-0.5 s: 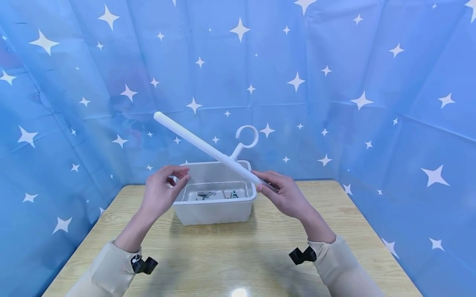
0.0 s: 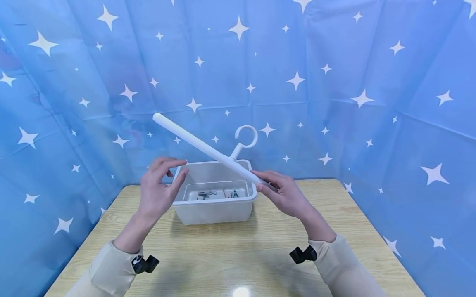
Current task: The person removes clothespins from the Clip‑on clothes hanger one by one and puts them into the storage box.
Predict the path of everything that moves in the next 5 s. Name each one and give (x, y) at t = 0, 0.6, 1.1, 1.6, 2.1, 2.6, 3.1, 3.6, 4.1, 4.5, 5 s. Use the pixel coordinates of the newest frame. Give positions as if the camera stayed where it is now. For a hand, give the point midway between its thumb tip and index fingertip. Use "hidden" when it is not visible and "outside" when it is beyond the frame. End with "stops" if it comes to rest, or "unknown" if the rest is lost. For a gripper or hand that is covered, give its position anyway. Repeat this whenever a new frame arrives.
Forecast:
white plastic clothes hanger: (225, 159) (225, 160) (224, 166) (223, 170) (223, 175) (224, 178) (225, 188) (225, 195) (228, 205) (229, 212) (229, 221)
left hand: (192, 168) (193, 164) (194, 161) (197, 162) (198, 165) (199, 172) (199, 185) (198, 193) (202, 205) (203, 214) (204, 224)
right hand: (260, 180) (260, 181) (259, 184) (258, 187) (258, 189) (260, 190) (262, 197) (263, 201) (265, 210) (265, 216) (264, 223)

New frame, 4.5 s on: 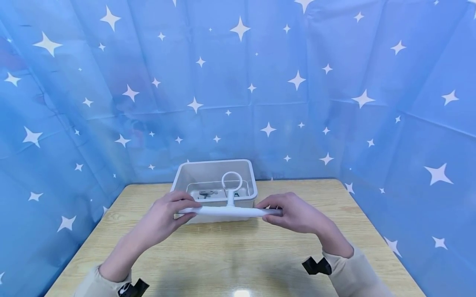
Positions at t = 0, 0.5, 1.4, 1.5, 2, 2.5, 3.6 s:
white plastic clothes hanger: (229, 211) (230, 220) (230, 236) (231, 238) (230, 243) (230, 248) (230, 256)
left hand: (203, 213) (204, 223) (207, 238) (208, 239) (208, 246) (209, 252) (209, 260)
right hand: (265, 215) (264, 223) (263, 238) (263, 240) (263, 245) (262, 250) (260, 257)

